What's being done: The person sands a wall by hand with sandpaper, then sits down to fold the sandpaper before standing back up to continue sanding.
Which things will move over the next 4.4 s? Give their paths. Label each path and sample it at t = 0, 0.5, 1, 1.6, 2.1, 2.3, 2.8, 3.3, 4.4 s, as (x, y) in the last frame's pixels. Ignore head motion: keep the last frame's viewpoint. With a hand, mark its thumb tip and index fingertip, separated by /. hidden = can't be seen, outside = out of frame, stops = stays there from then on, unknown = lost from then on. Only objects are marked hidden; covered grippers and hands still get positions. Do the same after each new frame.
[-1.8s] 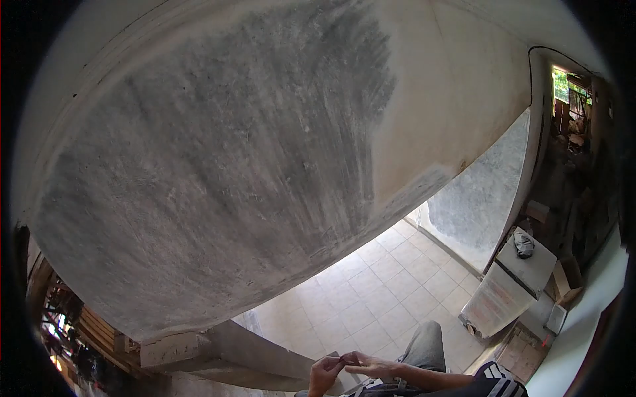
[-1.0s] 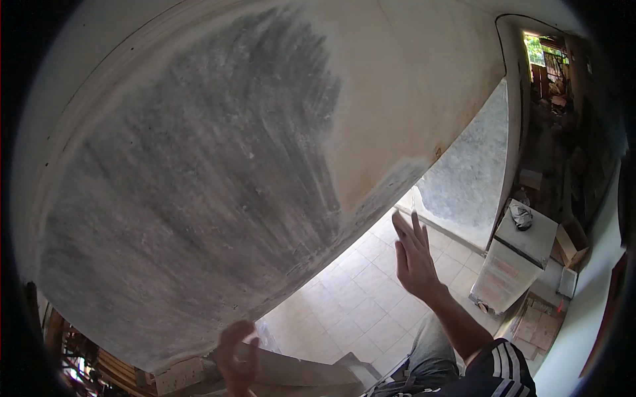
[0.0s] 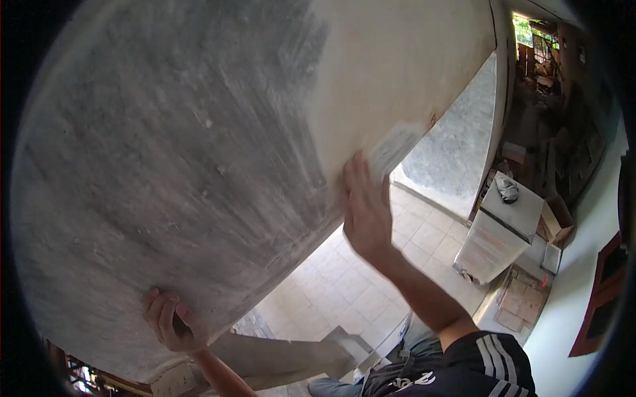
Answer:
folded sheet of sandpaper: (356, 177) (373, 159) (352, 188) (373, 145) (380, 144) (378, 139) (357, 164) (349, 180) (363, 166)
right hand: (350, 196)/(357, 162) (361, 170)/(372, 142) (347, 209)/(354, 175) (369, 158)/(372, 127) (378, 159)/(380, 128) (375, 158)/(375, 124) (364, 173)/(366, 135) (361, 184)/(361, 144) (357, 191)/(363, 155)

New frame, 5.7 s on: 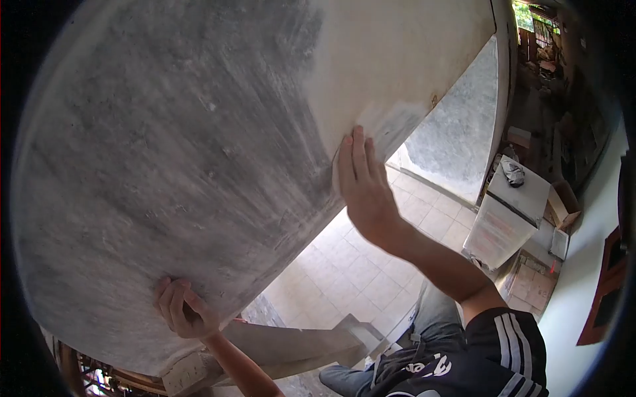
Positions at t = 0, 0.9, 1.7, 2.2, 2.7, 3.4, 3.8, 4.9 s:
folded sheet of sandpaper: (349, 169) (375, 110) (361, 127) (349, 159) (351, 152) (349, 168) (345, 185) (352, 121)
right hand: (355, 168)/(354, 132) (374, 123)/(380, 86) (367, 129)/(369, 95) (354, 156)/(356, 127) (348, 156)/(348, 120) (341, 177)/(347, 148) (339, 168)/(359, 155) (335, 104)/(361, 98)

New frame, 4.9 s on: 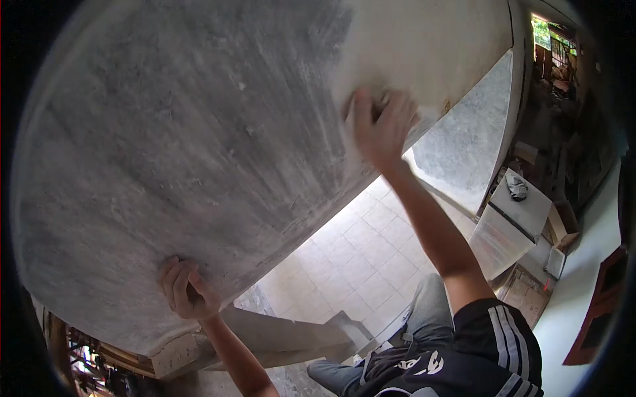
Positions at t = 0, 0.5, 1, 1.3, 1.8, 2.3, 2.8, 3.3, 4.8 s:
folded sheet of sandpaper: (370, 117) (351, 131) (378, 87) (340, 126) (358, 99) (362, 102) (359, 138) (379, 101) (371, 127)
right hand: (355, 99)/(380, 96) (334, 114)/(360, 106) (369, 62)/(383, 64) (328, 90)/(344, 91) (339, 69)/(356, 65) (333, 100)/(347, 84) (335, 132)/(351, 118) (365, 91)/(376, 84) (352, 141)/(382, 91)

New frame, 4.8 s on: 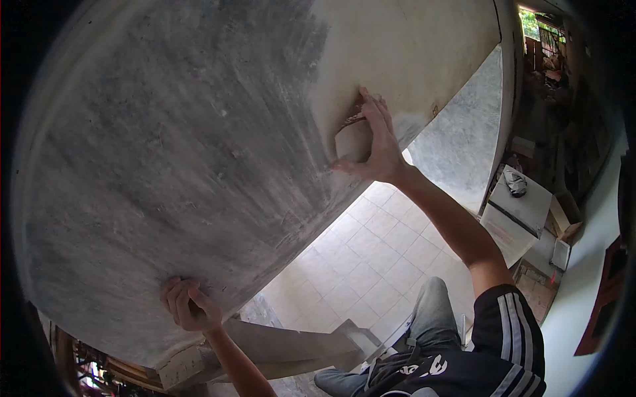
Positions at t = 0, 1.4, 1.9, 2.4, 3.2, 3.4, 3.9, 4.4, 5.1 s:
folded sheet of sandpaper: (354, 140) (385, 109) (397, 114) (384, 133) (373, 161) (390, 132) (363, 173) (385, 134) (371, 150)
right hand: (337, 155)/(361, 104) (383, 125)/(381, 90) (392, 125)/(390, 95) (378, 134)/(384, 104) (368, 161)/(366, 130) (383, 136)/(387, 104) (358, 177)/(355, 145) (380, 139)/(384, 105) (368, 155)/(369, 122)

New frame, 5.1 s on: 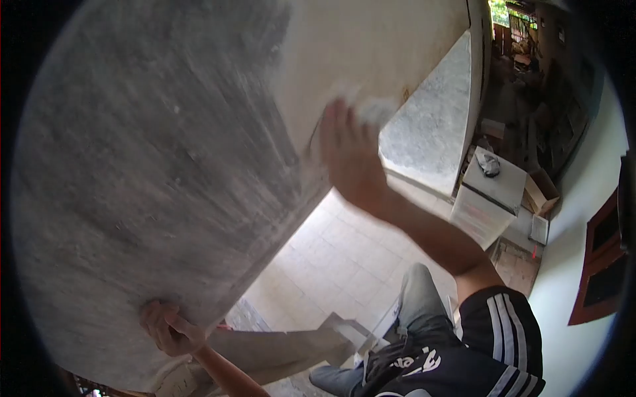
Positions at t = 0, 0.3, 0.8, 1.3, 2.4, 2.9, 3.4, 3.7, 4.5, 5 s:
folded sheet of sandpaper: (342, 138) (328, 162) (347, 120) (344, 118) (355, 109) (334, 149) (358, 100) (340, 123) (361, 103) (322, 186)
right hand: (338, 143)/(338, 107) (323, 160)/(324, 124) (346, 127)/(351, 88) (341, 127)/(343, 89) (349, 117)/(351, 85) (339, 152)/(335, 116) (357, 113)/(363, 85) (352, 130)/(337, 100) (362, 119)/(360, 90) (321, 190)/(314, 157)

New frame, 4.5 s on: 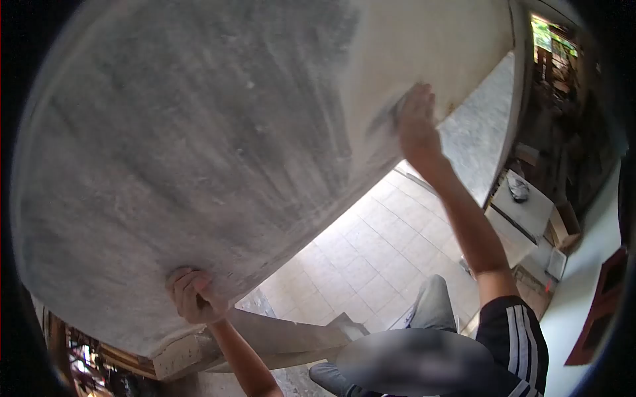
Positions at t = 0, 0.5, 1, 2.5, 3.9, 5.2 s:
folded sheet of sandpaper: (410, 111) (368, 182) (368, 185) (392, 169) (358, 173) (390, 148)
right hand: (410, 126)/(411, 98) (366, 185)/(365, 153) (364, 190)/(359, 153) (382, 155)/(404, 147) (339, 178)/(365, 137) (367, 154)/(390, 124)

